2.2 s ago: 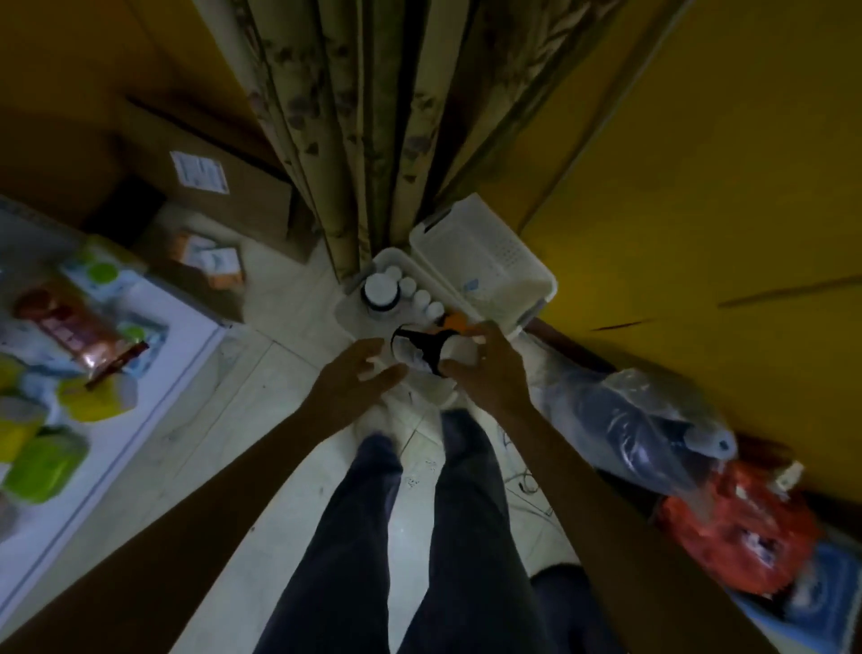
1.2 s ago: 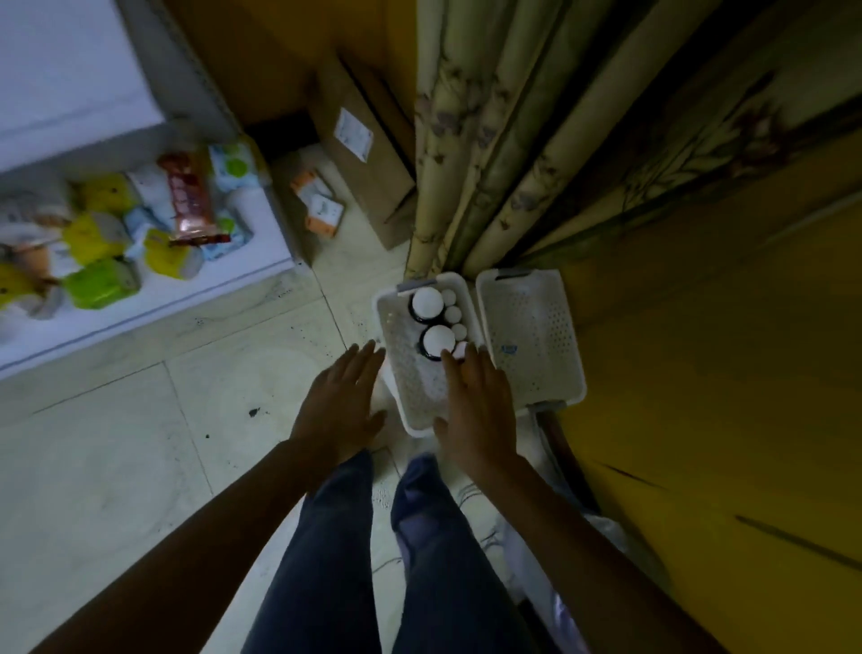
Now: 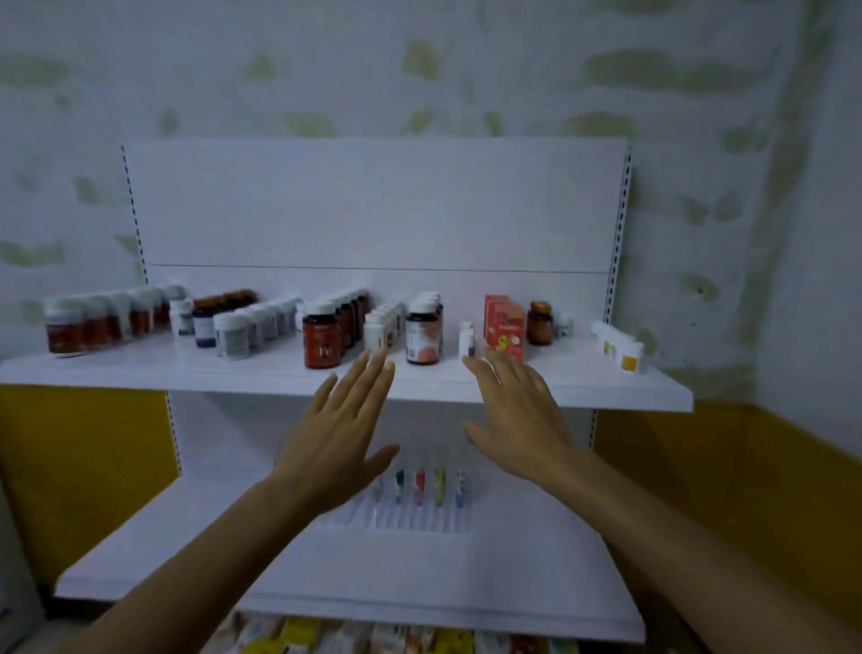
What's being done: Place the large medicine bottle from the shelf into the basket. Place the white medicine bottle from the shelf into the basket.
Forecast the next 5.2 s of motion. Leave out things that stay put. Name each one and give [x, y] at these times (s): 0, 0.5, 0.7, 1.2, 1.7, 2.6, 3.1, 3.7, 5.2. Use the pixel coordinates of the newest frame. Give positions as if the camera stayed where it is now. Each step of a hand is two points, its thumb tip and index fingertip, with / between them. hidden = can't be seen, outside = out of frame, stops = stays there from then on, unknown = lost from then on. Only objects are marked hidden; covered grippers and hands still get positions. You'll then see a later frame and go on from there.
white medicine bottle with orange label: [376, 337] [376, 337] [373, 337] [365, 337] [369, 362] [363, 357] [364, 358] [359, 363] outside
left hand: [402, 444]/[385, 362] [367, 385]/[361, 349] [365, 393]/[363, 368] [355, 385]/[361, 371] [350, 370]/[351, 342] [341, 361]/[353, 345] [349, 369]/[349, 340] [336, 369]/[347, 342] outside
right hand: [459, 416]/[464, 346] [371, 330]/[362, 292] [364, 328]/[363, 289] [359, 327]/[360, 308] [376, 342]/[376, 337] [350, 355]/[361, 341] [353, 352]/[363, 341] [350, 357]/[353, 345] outside

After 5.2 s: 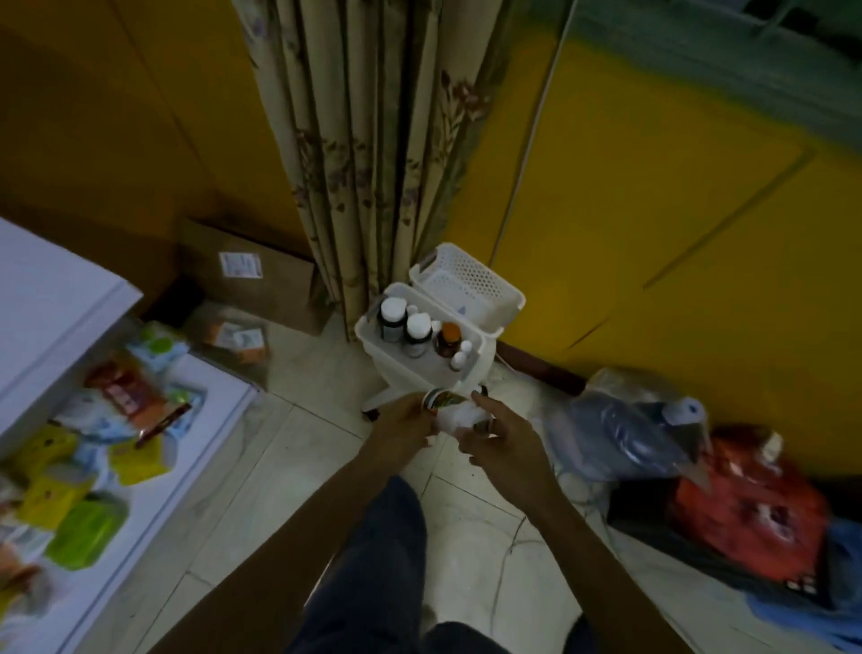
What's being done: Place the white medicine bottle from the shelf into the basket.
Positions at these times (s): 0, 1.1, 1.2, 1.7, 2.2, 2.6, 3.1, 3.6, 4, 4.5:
white medicine bottle with orange label: [455, 411] [435, 352] stops
left hand: [437, 415]/[445, 411] [419, 389]/[421, 339] [418, 389]/[421, 336] [346, 354]/[324, 286] unknown
right hand: [452, 430]/[465, 391] [433, 352]/[444, 340] [437, 352]/[446, 334] [372, 358]/[346, 293] unknown

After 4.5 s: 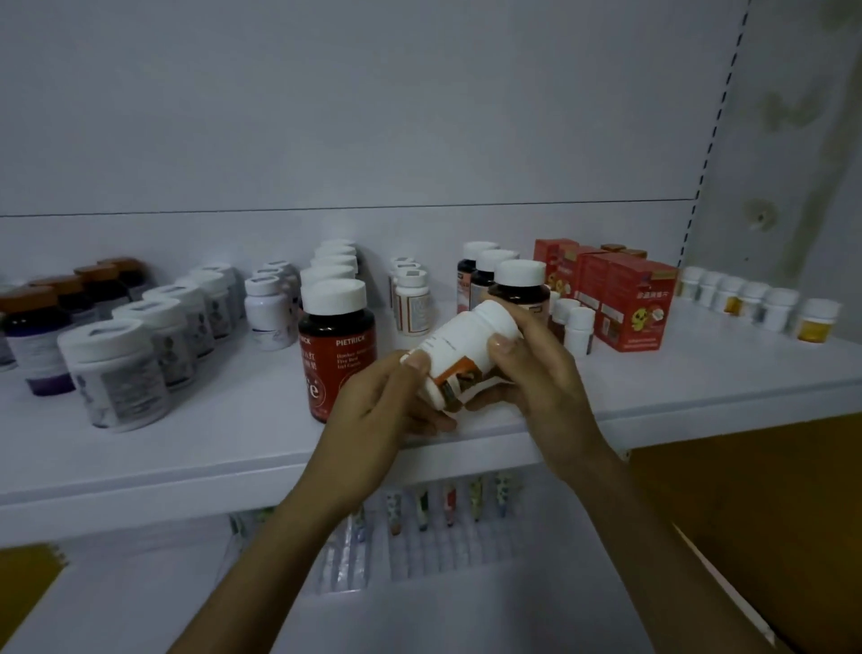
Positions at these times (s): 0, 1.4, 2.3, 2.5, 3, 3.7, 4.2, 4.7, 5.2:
white medicine bottle with orange label: [462, 355] [461, 370] outside hidden hidden outside outside outside outside
left hand: [432, 350]/[449, 372] [455, 385]/[436, 343] outside unknown
right hand: [489, 336]/[480, 301] [462, 396]/[468, 337] outside unknown

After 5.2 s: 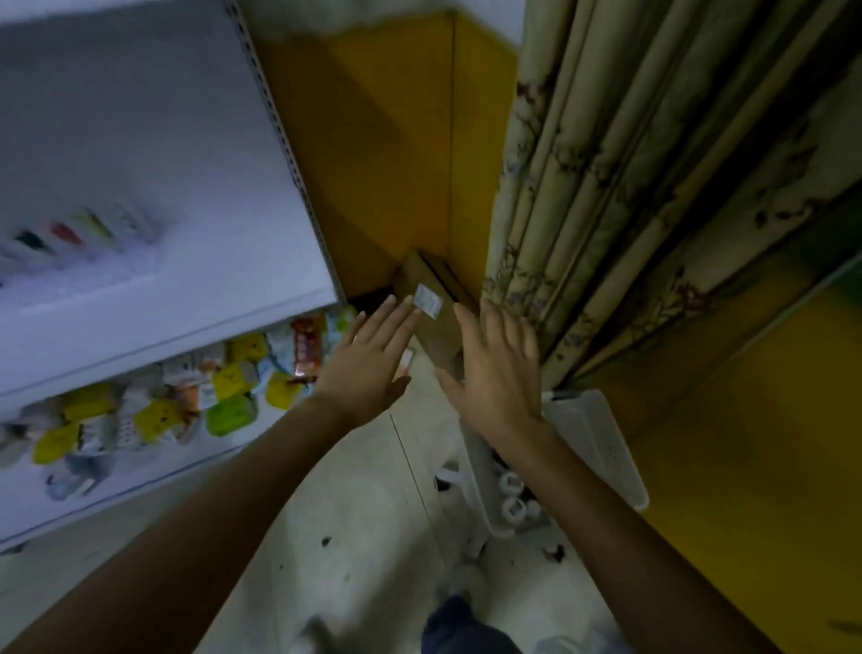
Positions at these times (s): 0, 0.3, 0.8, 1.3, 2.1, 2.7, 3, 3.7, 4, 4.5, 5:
left hand: [412, 373]/[415, 305] [308, 279]/[290, 179] outside outside outside outside unknown
right hand: [434, 368]/[462, 308] [304, 252]/[332, 134] outside unknown

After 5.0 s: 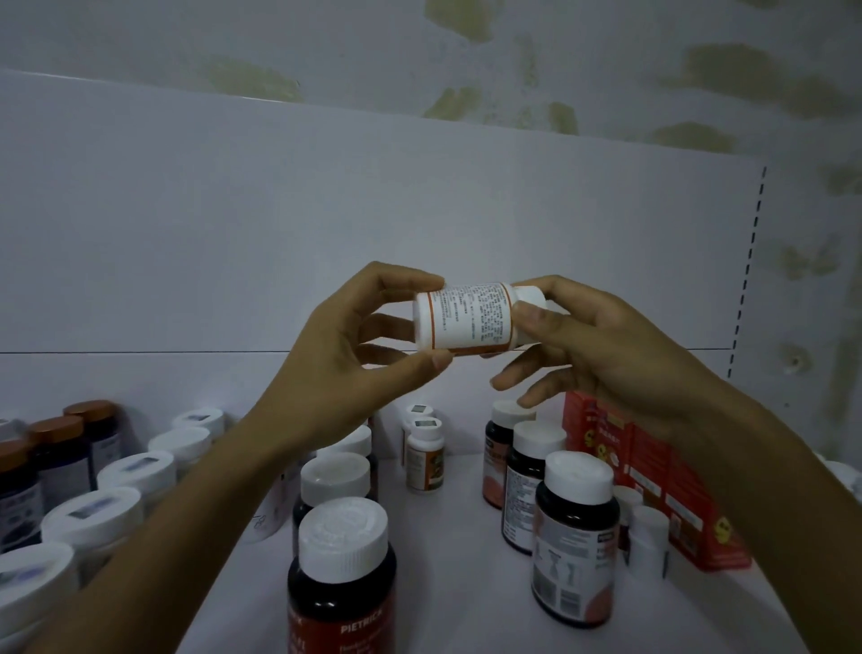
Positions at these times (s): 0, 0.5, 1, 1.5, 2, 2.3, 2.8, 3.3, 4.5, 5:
white medicine bottle with orange label: [475, 318] [447, 460] [441, 477] stops
white medicine bottle with orange label: [424, 454] [424, 454] [424, 454] [426, 426] [425, 333] [419, 331] [425, 334] [448, 337] [452, 356] [455, 398]
left hand: [447, 355]/[442, 281] [427, 382]/[442, 364] [418, 382]/[438, 370] [410, 353]/[416, 332] [423, 370]/[408, 329] [418, 375]/[394, 312] [418, 367]/[397, 311] [414, 377]/[402, 320] [419, 389]/[399, 342] [421, 388]/[406, 345]
right hand: [522, 313]/[488, 302] [429, 444]/[444, 424] [406, 433]/[439, 422] [413, 395]/[432, 381] [449, 310]/[457, 304] [439, 306]/[424, 320] [453, 309]/[424, 330] [458, 310]/[424, 332] [462, 328]/[427, 319] [449, 361]/[436, 350]

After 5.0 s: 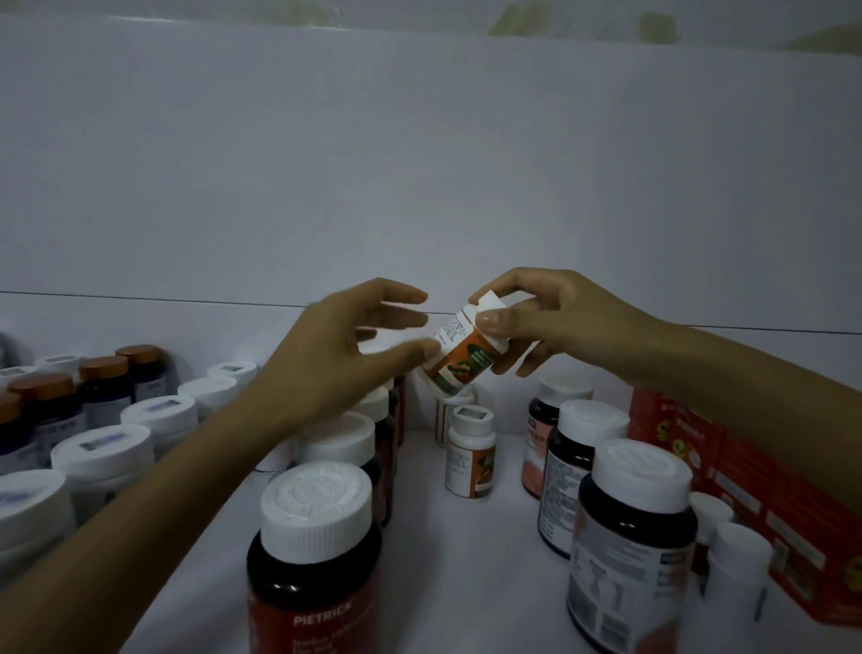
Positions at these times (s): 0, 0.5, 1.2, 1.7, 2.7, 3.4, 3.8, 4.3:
white medicine bottle with orange label: [462, 348] [464, 368] [460, 409] [452, 415] stops
white medicine bottle with orange label: [448, 414] [448, 414] [448, 414] [448, 414] [441, 322] [457, 310] [459, 307] [464, 317]
left hand: [438, 343]/[431, 295] [438, 379]/[438, 351] [450, 375]/[436, 365] [438, 380]/[436, 364] [447, 343]/[423, 295] [458, 357]/[436, 265] [454, 356]/[429, 269] [457, 342]/[444, 286]
right hand: [478, 315]/[468, 305] [443, 331]/[462, 322] [442, 400]/[473, 390] [429, 379]/[465, 373] [470, 280]/[466, 258] [485, 323]/[448, 288] [482, 346]/[447, 276] [487, 357]/[446, 282]

